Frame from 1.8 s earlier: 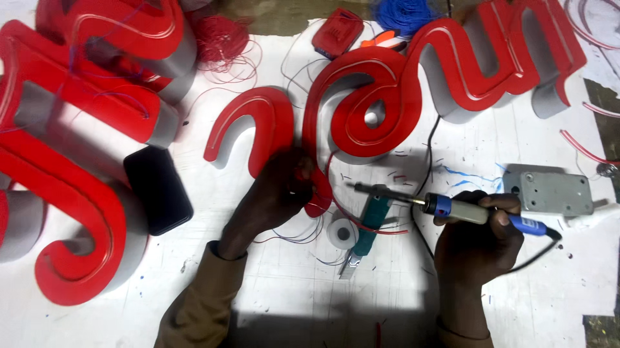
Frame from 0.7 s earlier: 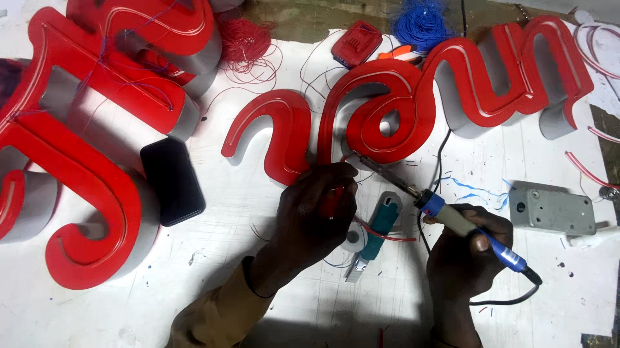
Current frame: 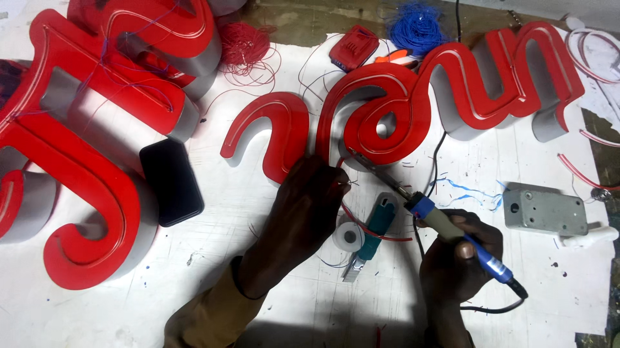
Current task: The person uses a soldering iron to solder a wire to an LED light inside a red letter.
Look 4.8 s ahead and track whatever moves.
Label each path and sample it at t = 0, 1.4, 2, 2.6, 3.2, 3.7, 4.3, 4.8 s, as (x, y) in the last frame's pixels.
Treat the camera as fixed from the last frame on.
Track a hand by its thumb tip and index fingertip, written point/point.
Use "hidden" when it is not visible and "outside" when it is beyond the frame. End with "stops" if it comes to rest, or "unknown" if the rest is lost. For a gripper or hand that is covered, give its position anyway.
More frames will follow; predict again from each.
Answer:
blue and grey soldering iron: (430, 215) (404, 219) (401, 219) (395, 219) (394, 218) (396, 217) (398, 217) (405, 213)
left hand: (340, 183)/(347, 186) (350, 190)/(348, 189) (350, 188)/(348, 184) (343, 186)/(341, 182) (336, 182)/(334, 175) (336, 179)/(333, 182) (340, 178)/(341, 176) (341, 178)/(340, 170)
right hand: (465, 249)/(463, 227) (429, 257)/(423, 230) (421, 258)/(417, 231) (417, 259)/(412, 231) (417, 254)/(411, 229) (415, 253)/(412, 225) (417, 254)/(413, 228) (432, 249)/(433, 226)

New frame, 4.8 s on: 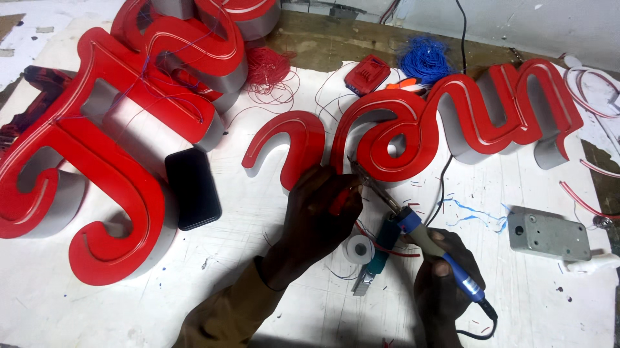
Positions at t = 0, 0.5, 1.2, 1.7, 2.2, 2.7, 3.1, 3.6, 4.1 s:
blue and grey soldering iron: (416, 229) (423, 229) (438, 228) stops
left hand: (358, 191)/(359, 184) (352, 187)/(353, 180) (345, 182)/(344, 173) (343, 179)/(342, 172) (349, 184)/(346, 176) stops
right hand: (442, 265)/(443, 243) (451, 265)/(447, 237) (474, 260)/(464, 234) (478, 259)/(465, 234) (479, 257)/(467, 233) (483, 254)/(466, 230) (484, 256)/(470, 233) (483, 256)/(468, 234) (481, 254)/(464, 231)

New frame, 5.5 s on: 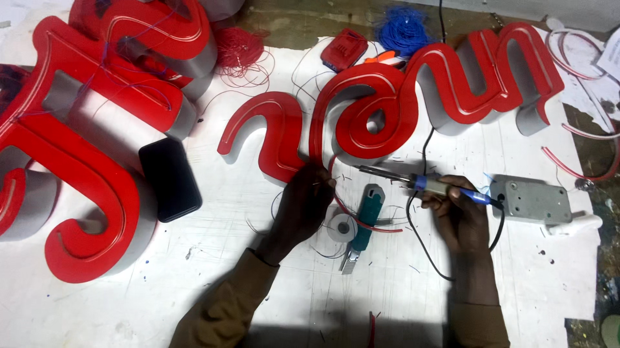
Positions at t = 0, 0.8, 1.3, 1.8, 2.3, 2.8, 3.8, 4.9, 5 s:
blue and grey soldering iron: (427, 185) (462, 178) (420, 159) (411, 160) (404, 161) (432, 161) (396, 181) stops
thin silver solder wire: (321, 184) (324, 181) (320, 184) (315, 183) (320, 185) (321, 188) (325, 199) stops
left hand: (331, 181)/(332, 186) (333, 184)/(330, 185) (333, 183)/(332, 184) (328, 182)/(323, 184) (328, 186)/(327, 186) (330, 190)/(325, 186) (336, 197)/(333, 198) stops
right hand: (454, 192)/(443, 180) (500, 166)/(489, 175) (435, 136)/(426, 151) (420, 138)/(415, 155) (405, 139)/(403, 154) (469, 132)/(456, 146) (430, 167)/(422, 176) (428, 172)/(422, 178) (429, 173)/(425, 180)

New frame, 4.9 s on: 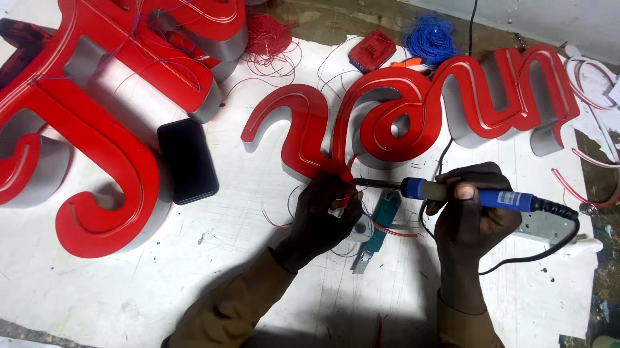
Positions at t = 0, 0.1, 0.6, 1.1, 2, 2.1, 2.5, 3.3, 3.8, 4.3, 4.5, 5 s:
blue and grey soldering iron: (427, 190) (427, 189) (433, 186) (439, 182) (432, 185) (433, 183) (431, 183) (435, 186) stops
thin silver solder wire: (347, 197) (347, 197) (346, 195) (342, 193) (340, 193) (340, 192) (340, 193) (342, 193) (341, 192) (347, 187) stops
left hand: (360, 195)/(354, 199) (360, 196)/(355, 197) (356, 193)/(351, 196) (354, 191)/(349, 190) (355, 188)/(349, 191) (353, 188)/(347, 193) (353, 189)/(348, 192) (355, 190)/(349, 190) (353, 189)/(348, 191) (354, 189)/(354, 184) stops
right hand: (465, 183)/(454, 187) (466, 183)/(458, 190) (475, 180)/(462, 184) (484, 172)/(468, 182) (474, 176)/(457, 185) (474, 175)/(458, 184) (473, 178)/(458, 186) (477, 178)/(462, 183) (479, 180)/(465, 186) (479, 183)/(463, 189) (476, 183)/(461, 189) (479, 183)/(466, 186)

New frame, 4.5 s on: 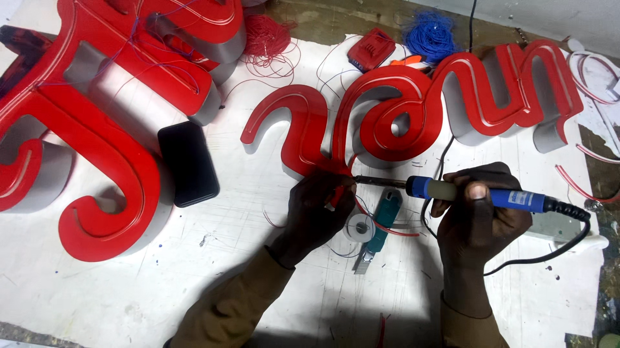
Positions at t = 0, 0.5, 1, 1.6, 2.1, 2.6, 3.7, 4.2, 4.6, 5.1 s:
blue and grey soldering iron: (432, 189) (433, 188) (452, 158) (430, 146) (419, 145) (416, 145) (415, 145) stops
thin silver solder wire: (347, 187) (348, 185) (323, 174) (312, 140) (312, 150) (315, 150) (319, 151) (310, 151) (345, 134) (345, 132)
left hand: (353, 188)/(352, 184) (352, 187)/(352, 184) (328, 174)/(327, 171) (307, 142)/(308, 140) (298, 152)/(299, 154) (305, 150)/(307, 151) (312, 149)/(312, 154) (317, 148)/(316, 150) (355, 136)/(356, 131) (354, 135)/(356, 130)
right hand: (476, 182)/(461, 188) (478, 182)/(466, 185) (495, 151)/(482, 154) (452, 157)/(446, 147) (440, 154)/(434, 144) (438, 152)/(432, 144) stops

